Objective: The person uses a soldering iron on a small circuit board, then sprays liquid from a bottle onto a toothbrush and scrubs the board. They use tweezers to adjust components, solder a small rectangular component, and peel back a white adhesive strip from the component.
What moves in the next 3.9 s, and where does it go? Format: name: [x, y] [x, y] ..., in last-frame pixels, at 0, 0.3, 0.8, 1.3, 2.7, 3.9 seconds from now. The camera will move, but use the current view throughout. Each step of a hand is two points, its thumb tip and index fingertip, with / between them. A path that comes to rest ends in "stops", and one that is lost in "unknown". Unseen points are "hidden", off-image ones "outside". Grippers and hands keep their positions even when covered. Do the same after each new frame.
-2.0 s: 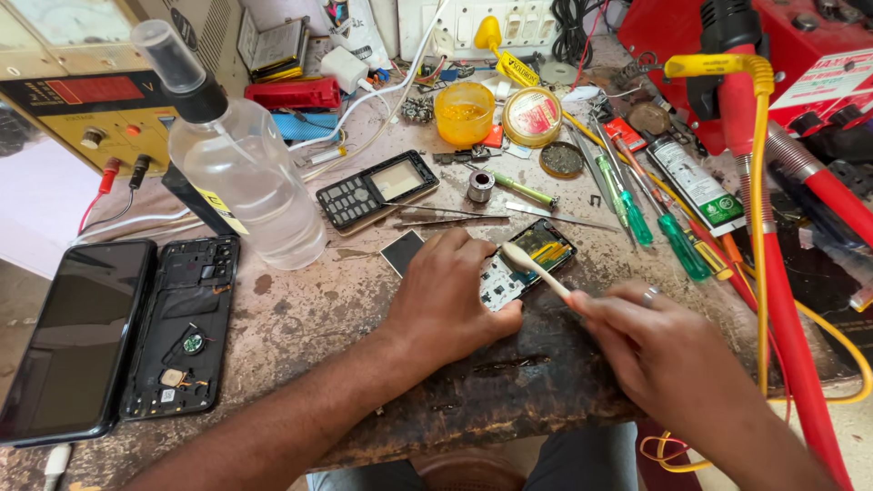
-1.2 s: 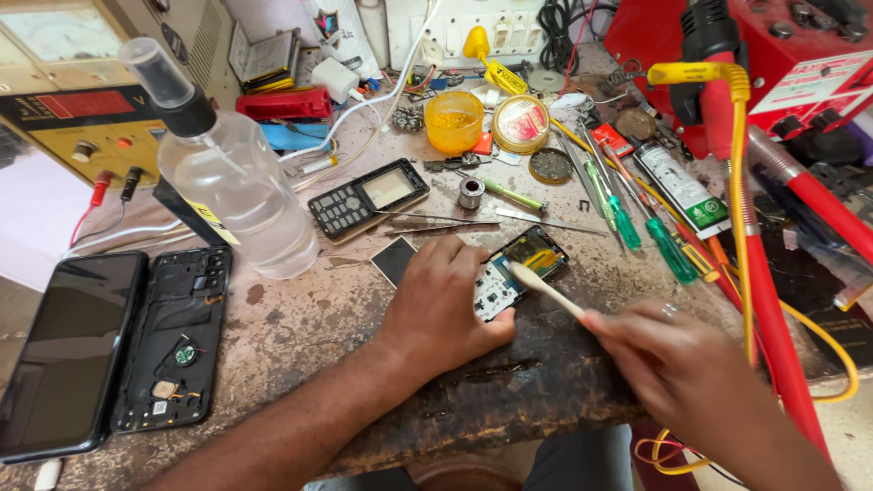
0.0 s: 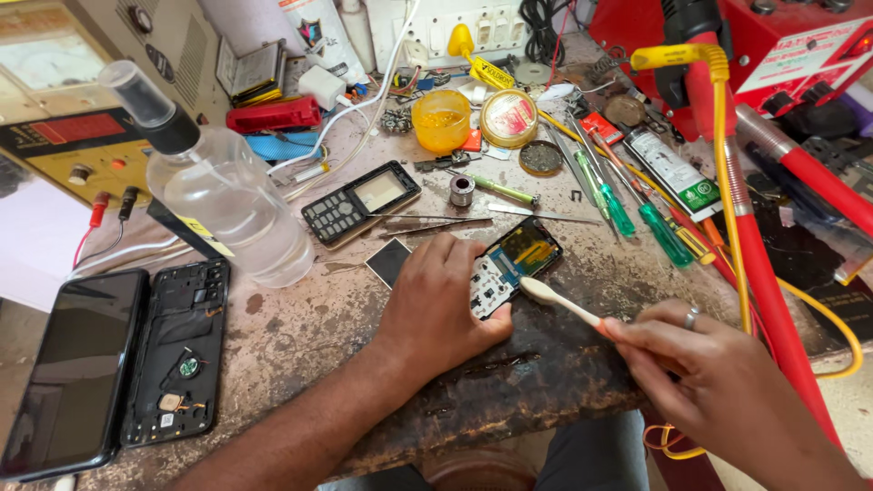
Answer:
white and orange toothbrush: [603, 325] [577, 306] [595, 309] [563, 283] [589, 307] [574, 283]
left hand: [504, 309]/[479, 244] [502, 311]/[474, 257] stops
right hand: [611, 346]/[592, 314] [594, 333]/[574, 303] [603, 338]/[577, 303] [587, 310]/[570, 282] [620, 337]/[599, 298] [587, 311]/[577, 285]

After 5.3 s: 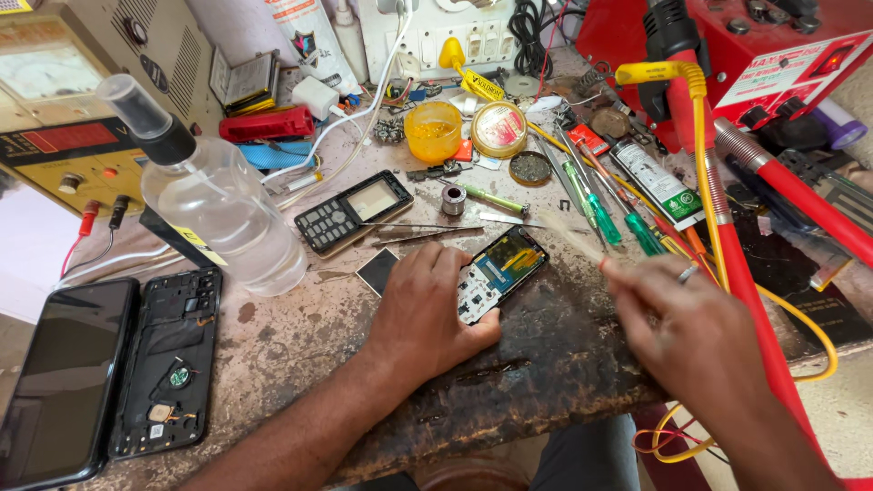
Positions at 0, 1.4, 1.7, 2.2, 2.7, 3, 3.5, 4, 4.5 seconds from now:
white and orange toothbrush: [607, 265] [604, 207] stops
flat silver tweezers: [528, 224] [583, 233] [607, 245] [570, 250] [556, 270] [558, 259] stops
left hand: [490, 316]/[462, 262] [495, 332]/[475, 248] stops
right hand: [612, 299]/[603, 272] [593, 251]/[578, 224] [594, 251]/[591, 237] [539, 268]/[553, 254] [525, 281]/[548, 264] [529, 272]/[546, 256] stops

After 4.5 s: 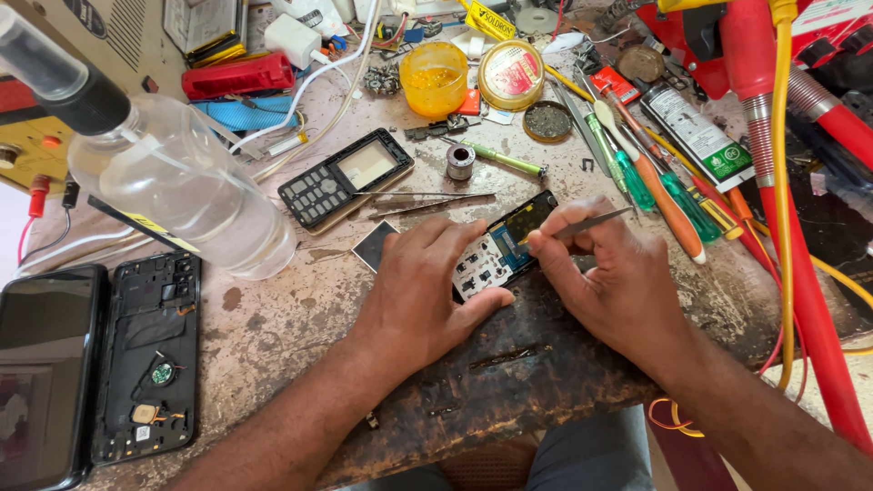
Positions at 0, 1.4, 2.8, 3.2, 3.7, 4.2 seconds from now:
flat silver tweezers: [576, 228] [573, 226] [634, 200] [623, 196] [609, 191] [609, 191]
yellow soldering iron: [667, 3] [667, 3] [667, 3] [667, 3] [667, 3] outside
small rectangular LCD screen: [377, 247] [377, 247] [377, 247] [395, 258] [401, 263] [413, 267]
left hand: [505, 304]/[482, 222] [503, 305]/[480, 223] [456, 251]/[418, 206] [394, 268]/[388, 216] [417, 292]/[419, 232] [451, 302]/[439, 225]
right hand: [538, 240]/[557, 225] [534, 235]/[551, 221] [609, 220]/[618, 173] [547, 234]/[560, 187] [608, 138]/[679, 79] outside

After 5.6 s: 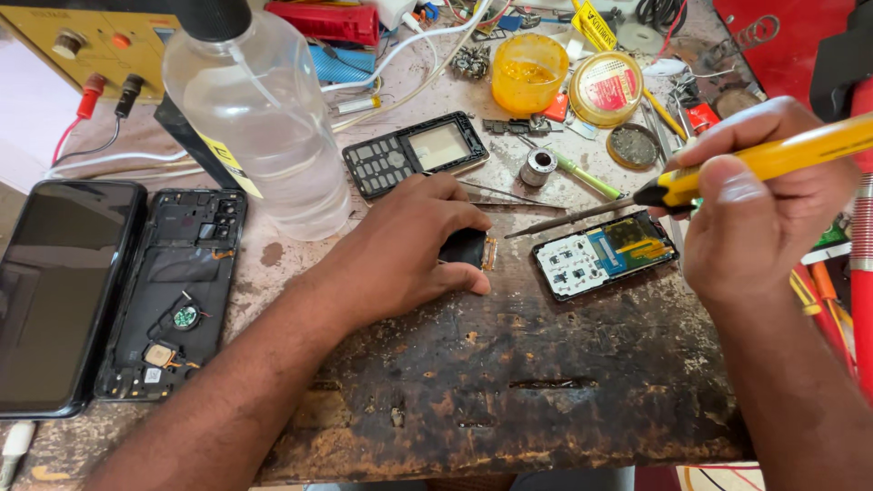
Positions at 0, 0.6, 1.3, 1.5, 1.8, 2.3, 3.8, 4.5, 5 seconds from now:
yellow soldering iron: [689, 183] [668, 190] [663, 183] [663, 183] [662, 182] [660, 185] [660, 186] [665, 181] [665, 180]
left hand: [487, 293]/[482, 222] [486, 288]/[482, 223] [486, 287]/[485, 218] [485, 287]/[485, 219] [485, 287]/[484, 220] [482, 289]/[482, 220] [478, 282]/[483, 216] [484, 276]/[483, 212] [484, 275]/[484, 212]
right hand: [727, 165]/[701, 174] [698, 166]/[670, 179] [686, 150]/[670, 174] [692, 148]/[677, 179] [690, 144]/[677, 174] [686, 153]/[676, 179] [690, 151]/[673, 180] [697, 149]/[685, 175] [701, 151]/[689, 172]

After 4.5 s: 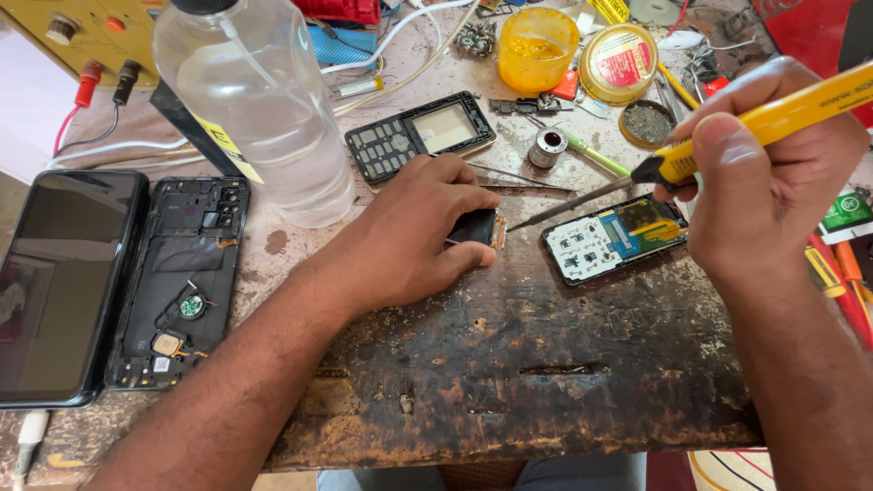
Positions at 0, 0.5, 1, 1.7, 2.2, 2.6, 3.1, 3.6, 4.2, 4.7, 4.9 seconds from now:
yellow soldering iron: [681, 160] [681, 159] [682, 161] [682, 166] [682, 166] [679, 170] [675, 173] [672, 176] [674, 177] [762, 144] [756, 148]
left hand: [491, 262]/[491, 197] [492, 261]/[491, 197] [492, 262]/[491, 197] [492, 262]/[492, 194] [492, 263]/[491, 195] [489, 263]/[492, 194] [490, 264]/[491, 195] [489, 264]/[490, 193] [492, 264]/[493, 193] [488, 239]/[508, 205] [491, 273]/[490, 244]
right hand: [716, 125]/[702, 154] [720, 126]/[706, 151] [718, 129]/[704, 153] [713, 123]/[701, 158] [715, 130]/[702, 159] [715, 132]/[699, 157] [703, 132]/[689, 162] [705, 138]/[693, 166] [707, 140]/[691, 161] [820, 109]/[782, 132] [815, 115]/[779, 138]

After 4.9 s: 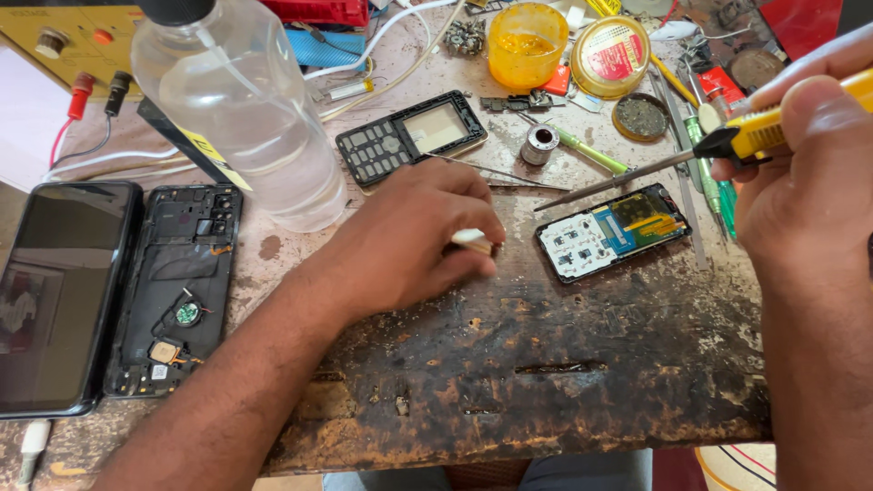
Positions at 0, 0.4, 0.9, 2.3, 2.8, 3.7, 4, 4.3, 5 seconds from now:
yellow soldering iron: [753, 138] [777, 103] [834, 58] [688, 170] [683, 160] [675, 155] [670, 155] stops
small rectangular LCD screen: [468, 240] [459, 242] [457, 278] [464, 238] [475, 228] stops
left hand: [488, 271]/[487, 242] [477, 280]/[482, 235] [478, 252]/[498, 229] [477, 229]/[468, 222] [490, 218]/[484, 200] [489, 217]/[484, 180] stops
right hand: [812, 102]/[776, 126] [834, 75]/[799, 95] outside/[871, 18] [728, 138]/[711, 152] [723, 133]/[707, 143] [704, 114]/[692, 148] stops

